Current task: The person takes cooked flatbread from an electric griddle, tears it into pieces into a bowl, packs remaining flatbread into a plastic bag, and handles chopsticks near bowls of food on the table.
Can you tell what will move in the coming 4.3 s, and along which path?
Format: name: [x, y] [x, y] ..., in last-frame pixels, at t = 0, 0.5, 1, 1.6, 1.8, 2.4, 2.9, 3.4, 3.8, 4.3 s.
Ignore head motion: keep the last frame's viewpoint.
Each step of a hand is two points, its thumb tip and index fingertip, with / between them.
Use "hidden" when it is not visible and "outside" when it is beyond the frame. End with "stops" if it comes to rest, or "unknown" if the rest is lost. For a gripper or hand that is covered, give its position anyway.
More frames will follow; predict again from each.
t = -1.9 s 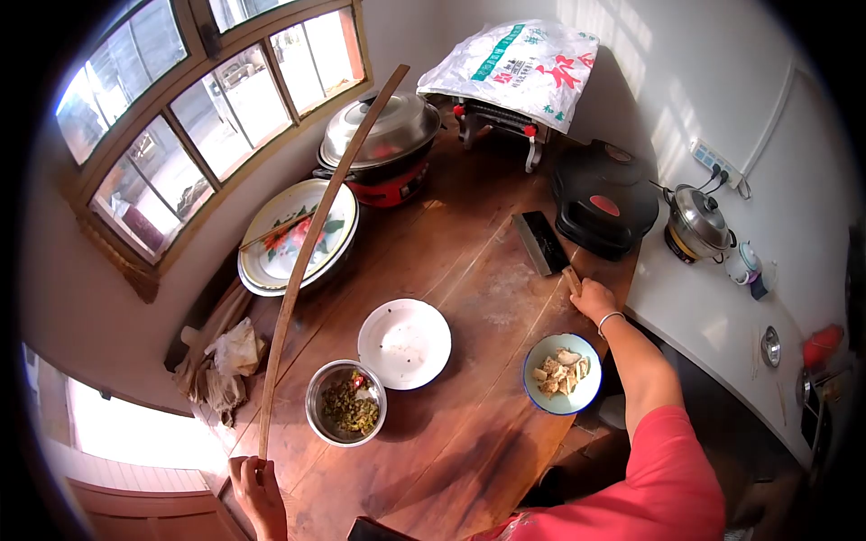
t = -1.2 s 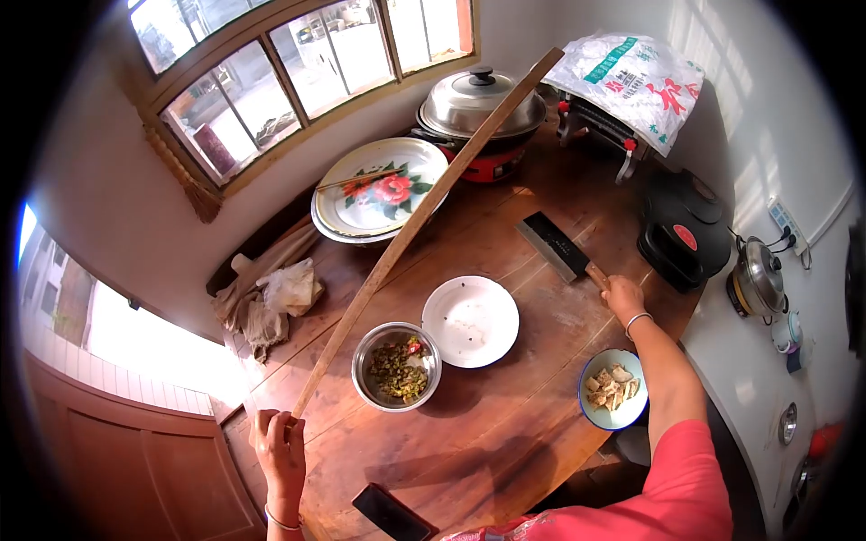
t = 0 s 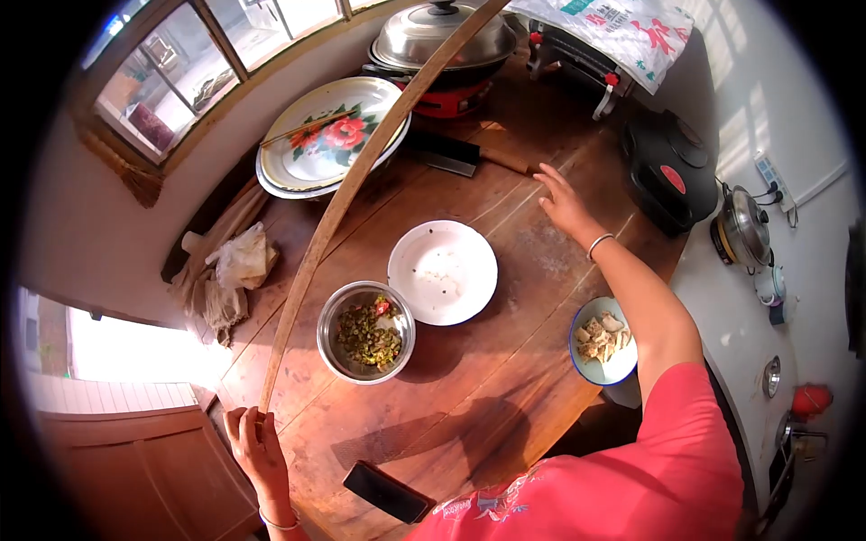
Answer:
long-handled fly swatter: [306, 270] [503, 326] [625, 487] [703, 507] [704, 507] [740, 442] [728, 405] [732, 401] [737, 386] [737, 386]
left hand: [266, 418]/[260, 413] [338, 433]/[338, 426] [573, 470]/[582, 466] [688, 527]/[696, 516] [699, 530]/[694, 524] [731, 438]/[729, 441] [732, 400]/[732, 402] [738, 399]/[735, 398] [740, 417]/[737, 413] [737, 449]/[735, 446]
right hand: [543, 198]/[539, 176] [661, 382]/[674, 368] [641, 500]/[650, 487] outside outside [735, 492]/[741, 486] [755, 483]/[756, 481] [770, 469]/[768, 466] [775, 447]/[771, 445] [775, 451]/[774, 450]

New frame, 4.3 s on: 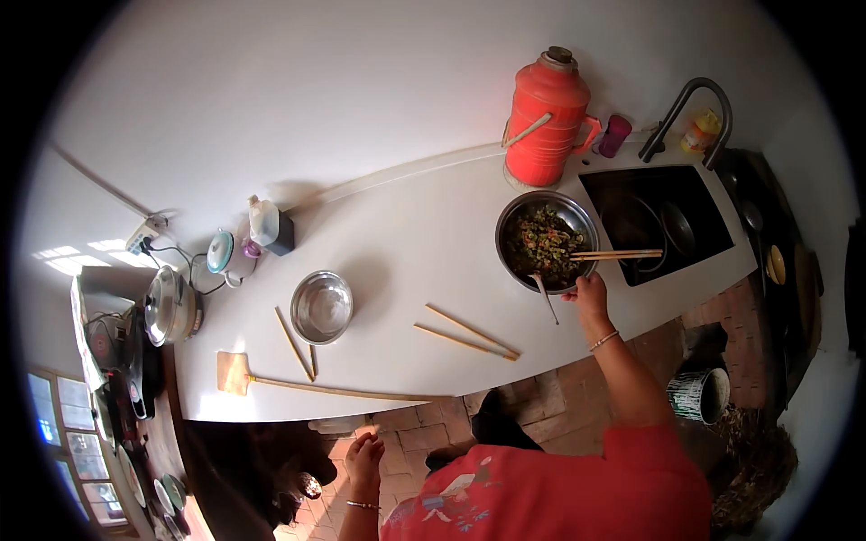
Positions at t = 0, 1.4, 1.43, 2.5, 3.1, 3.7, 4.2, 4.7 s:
large steel bowl of chopped vegetables: [547, 241] [296, 505] [295, 506] outside outside [194, 537] [190, 524] [184, 515]
wooden chopstick: [616, 253] [259, 537] [256, 538] outside outside [144, 533] [147, 534] [146, 527]
wooden chopstick: [616, 257] [264, 540] outside outside outside [146, 535] [149, 536] [148, 529]
left hand: [367, 440]/[368, 434] outside/[309, 526] outside/[308, 527] outside outside outside [197, 531]/[196, 530] [189, 520]/[190, 522]
right hand: [577, 277]/[574, 279] [265, 530]/[265, 530] [262, 532]/[262, 531] [213, 533]/[215, 535] outside [140, 514]/[142, 515] [146, 520]/[148, 519] [146, 514]/[147, 512]

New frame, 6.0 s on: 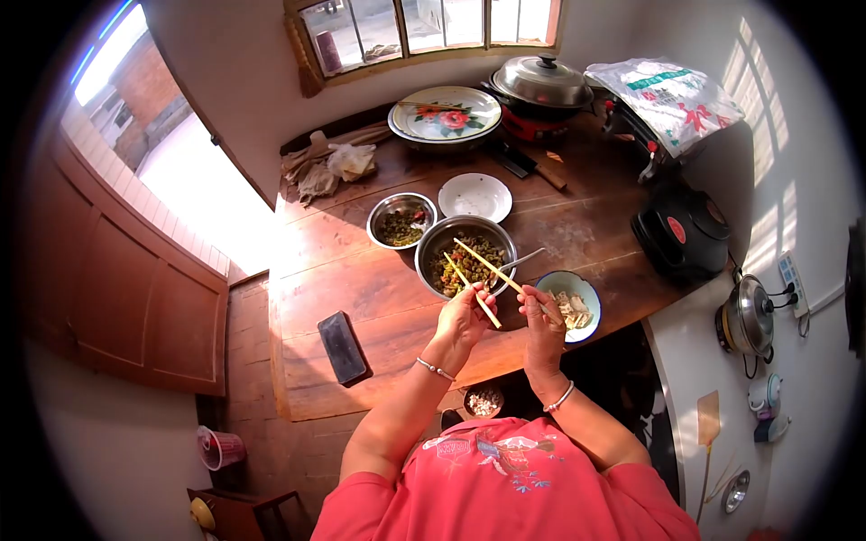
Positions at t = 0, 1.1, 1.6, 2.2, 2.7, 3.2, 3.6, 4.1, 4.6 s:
wooden chopstick: [503, 277] [501, 292] [509, 278] [502, 288] [512, 282] [523, 276] [512, 282] [521, 281] [543, 298]
wooden chopstick: [472, 289] [439, 302] [439, 307] [448, 309] [451, 315] [449, 312] [449, 315] [451, 312] [443, 318]
left hand: [470, 285]/[479, 285] [437, 303]/[448, 304] [435, 302]/[444, 303] [447, 304]/[458, 308] [454, 311]/[457, 315] [455, 313]/[455, 317] [451, 312]/[459, 316] [448, 313]/[462, 317] [440, 315]/[454, 314]
right hand: [530, 296]/[524, 290] [532, 295]/[522, 291] [538, 286]/[529, 283] [535, 292]/[526, 288] [533, 286]/[526, 283] [543, 282]/[536, 278] [538, 289]/[530, 284] [543, 285]/[534, 281] [606, 304]/[592, 299]

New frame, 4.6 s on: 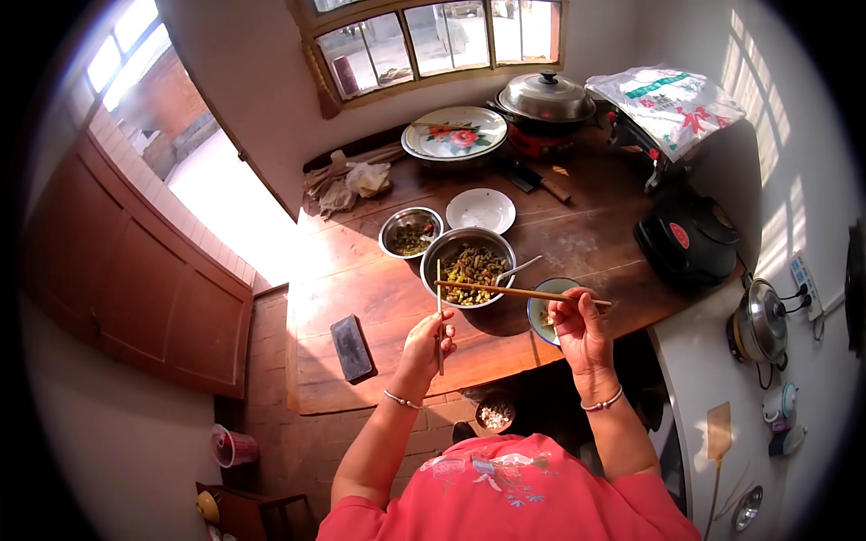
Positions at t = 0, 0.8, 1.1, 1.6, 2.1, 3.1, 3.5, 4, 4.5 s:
wooden chopstick: [522, 292] [658, 452] [631, 383] [609, 371] [588, 360] [632, 394] [660, 374] [662, 369] hidden
wooden chopstick: [440, 318] [450, 311] [450, 308] [475, 312] [503, 326] [659, 457] [672, 460] [614, 310] [717, 370]
left hand: [437, 315]/[450, 315] [446, 313]/[459, 313] [451, 312]/[462, 311] [482, 318]/[493, 311] [533, 343]/[544, 326] [493, 364]/[497, 347] [479, 357]/[484, 342] stops
right hand: [584, 297]/[571, 293] [698, 395]/[666, 425] [678, 341]/[661, 351] [618, 350]/[611, 347] [588, 347]/[581, 338] [695, 404]/[661, 418] [704, 374]/[677, 380] [672, 339]/[662, 340] [748, 489]/[739, 452]

